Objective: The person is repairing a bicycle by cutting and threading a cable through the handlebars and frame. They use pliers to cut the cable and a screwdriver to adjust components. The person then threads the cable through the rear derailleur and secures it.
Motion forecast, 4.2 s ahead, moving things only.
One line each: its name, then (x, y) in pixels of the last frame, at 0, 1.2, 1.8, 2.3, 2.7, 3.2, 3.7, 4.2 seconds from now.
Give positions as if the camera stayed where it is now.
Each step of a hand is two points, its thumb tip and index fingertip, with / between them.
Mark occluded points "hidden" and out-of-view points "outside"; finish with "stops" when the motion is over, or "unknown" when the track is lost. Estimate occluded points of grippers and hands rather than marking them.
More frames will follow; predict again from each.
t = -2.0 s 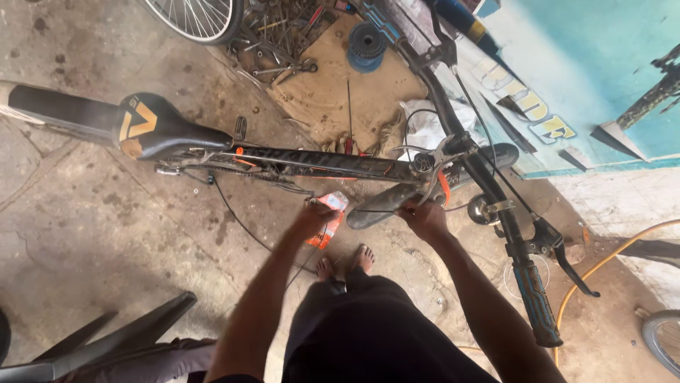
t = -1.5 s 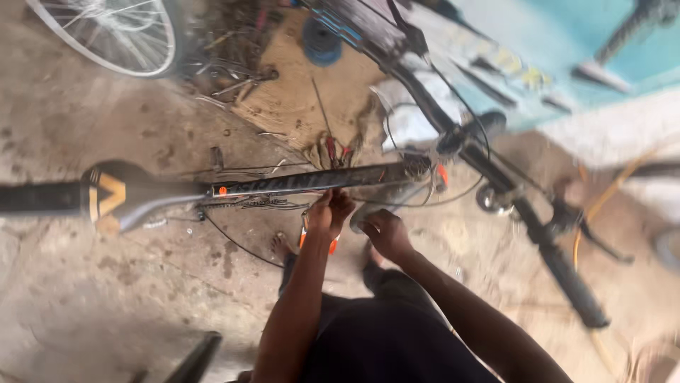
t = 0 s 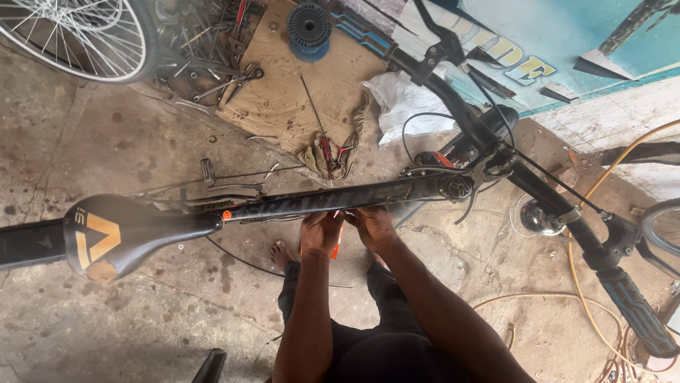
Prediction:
black and orange bicycle: (329, 199) (318, 201) (312, 206) (313, 201) (316, 203) (309, 203) (311, 199) (326, 200)
thin brake cable: (348, 214) (383, 206) (387, 206) (395, 201) (403, 203) stops
left hand: (324, 207)/(323, 198) (357, 175)/(347, 188) (358, 175)/(347, 185) (359, 172)/(349, 185) (359, 175)/(350, 186) (359, 177)/(349, 188) (358, 175)/(349, 182) (397, 175)/(371, 192)
right hand: (355, 199)/(353, 196) (354, 202)/(354, 193) (351, 203)/(352, 196) (368, 203)/(366, 195) (374, 195)/(372, 191) (370, 200)/(372, 193) (365, 199)/(366, 193) (333, 209)/(334, 202)

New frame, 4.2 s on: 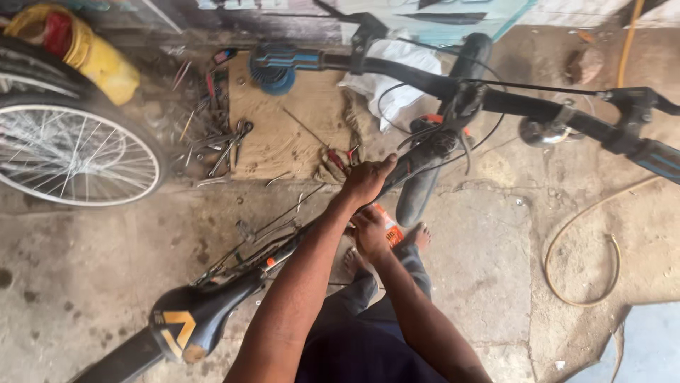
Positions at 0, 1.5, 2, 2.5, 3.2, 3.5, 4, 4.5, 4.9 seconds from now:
black and orange bicycle: (340, 211) (348, 204) (345, 208) (341, 210) (350, 206) (365, 212) (374, 200) stops
thin brake cable: (409, 178) (362, 213) (355, 219) (342, 228) hidden hidden hidden hidden hidden
left hand: (390, 157)/(378, 183) (330, 59)/(328, 18) (332, 67)/(332, 12) (357, 200)/(352, 195) (352, 227)/(338, 206) (383, 213)/(371, 210) (555, 196)/(545, 199) (568, 151)/(560, 151) (556, 130)/(551, 134)
right hand: (352, 215)/(349, 208) (358, 216)/(361, 215) (355, 220)/(358, 221) (334, 230)/(335, 232) (425, 260)/(423, 258) (506, 256)/(497, 254) (634, 193)/(612, 188) outside outside

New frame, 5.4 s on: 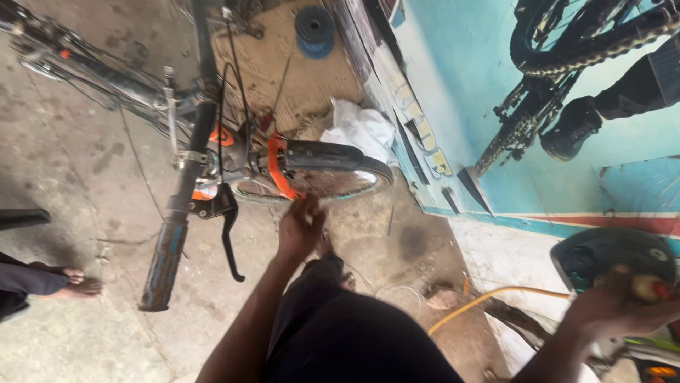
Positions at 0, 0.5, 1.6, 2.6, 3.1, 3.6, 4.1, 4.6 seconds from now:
black and orange bicycle: (149, 106) (149, 106) (167, 118) (156, 126) (147, 115) (102, 70) (147, 165) (147, 165)
small oil bottle with red cap: (650, 287) (406, 119) (327, 78) (306, 4) outside outside outside outside
left hand: (324, 211)/(318, 199) (266, 68)/(251, 57) (212, 79)/(204, 89) (133, 128)/(142, 143) (148, 145)/(149, 150) (113, 57)/(129, 81) outside (216, 11)/(225, 20)
right hand: (604, 261)/(639, 268) (391, 138)/(401, 98) (334, 100)/(315, 80) (310, 23)/(292, 6) outside outside outside outside

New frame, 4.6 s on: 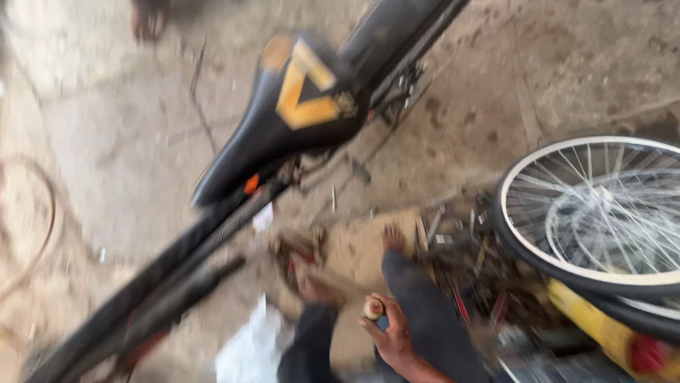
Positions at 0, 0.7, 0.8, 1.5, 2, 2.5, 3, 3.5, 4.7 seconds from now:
thin brake cable: hidden hidden hidden hidden (318, 187) (163, 309) (157, 280) (191, 258) (264, 156)
small oil bottle with red cap: (373, 309) (357, 228) (367, 228) (348, 203) (365, 171) (347, 190) stops
left hand: (340, 335)/(331, 337) (383, 218)/(378, 220) (382, 218)/(377, 220) (358, 215)/(355, 215) (321, 203)/(317, 199) (170, 333)/(162, 335) (134, 286)/(129, 284) (143, 290)/(126, 294) (243, 205)/(242, 201)
right hand: (362, 317)/(373, 294) (358, 228)/(357, 218) (367, 226)/(363, 214) (352, 203)/(346, 199) (361, 178)/(360, 162) (303, 219)/(303, 209) (181, 284)/(171, 286) (251, 233)/(249, 230) (349, 134)/(351, 128)

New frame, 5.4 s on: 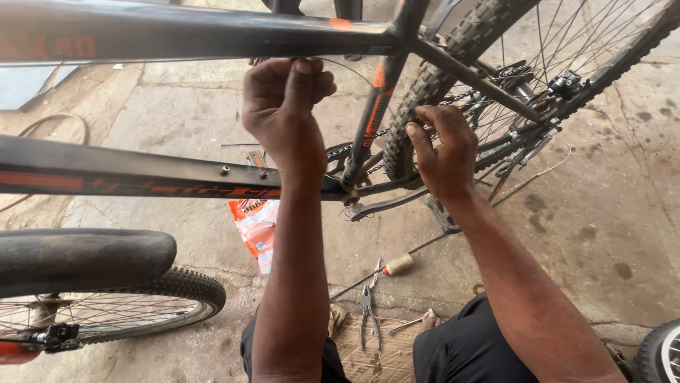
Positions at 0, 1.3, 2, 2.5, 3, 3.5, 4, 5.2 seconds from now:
thin brake cable: (356, 72) (335, 114) (361, 231) stops
dirty brown rag: (336, 317) (336, 317) (336, 317) (336, 317) (336, 317) (336, 317) (336, 317) (299, 325)
red-handled screwdriver: (298, 343) (298, 343) (298, 343) (298, 343) (298, 343) (298, 343) (308, 350) (332, 367)
left hand: (299, 63)/(293, 62) (303, 96)/(302, 101) (321, 209)/(312, 185) (324, 218)/(315, 190) (312, 222)/(301, 192) (304, 226)/(294, 197) (275, 210)/(273, 189) (248, 218)/(238, 209)
right hand: (411, 124)/(419, 111) (347, 154)/(352, 138) (349, 286)/(345, 286) (343, 296)/(340, 293) (324, 303)/(322, 305) (326, 368)/(327, 363) (320, 378)/(323, 381) (334, 304)/(335, 312)

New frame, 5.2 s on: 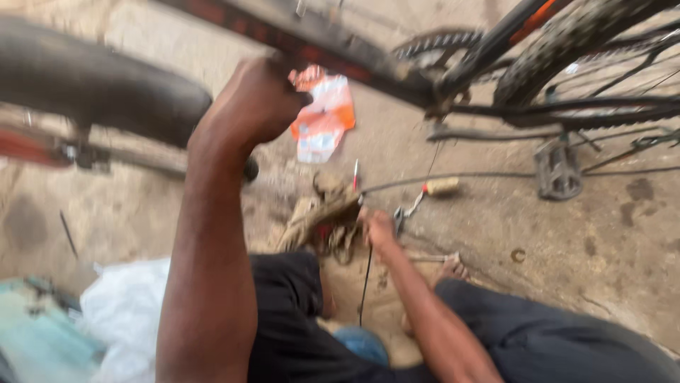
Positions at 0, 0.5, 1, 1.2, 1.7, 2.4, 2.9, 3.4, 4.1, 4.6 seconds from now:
black cable housing piece: (358, 10) (358, 10) (358, 10) (361, 22) (348, 95) (364, 176) (352, 125) (387, 144) (400, 121) (394, 167)
left hand: (307, 98)/(297, 81) (312, 81)/(308, 57) (349, 70)/(341, 56) (350, 61)/(343, 48) (328, 94)/(334, 89) (379, 200)/(379, 202) (351, 184)/(349, 173) (371, 169)/(356, 138) (402, 156)/(404, 138) (391, 89)/(394, 98)
right hand: (361, 214)/(360, 222) (337, 236)/(340, 226) (361, 193)/(363, 186) (372, 175)/(374, 163) (407, 205)/(411, 183) (385, 177)/(392, 163) (374, 138)/(368, 148) (383, 112)/(393, 105) (371, 136)/(378, 133) (406, 198)/(407, 194)

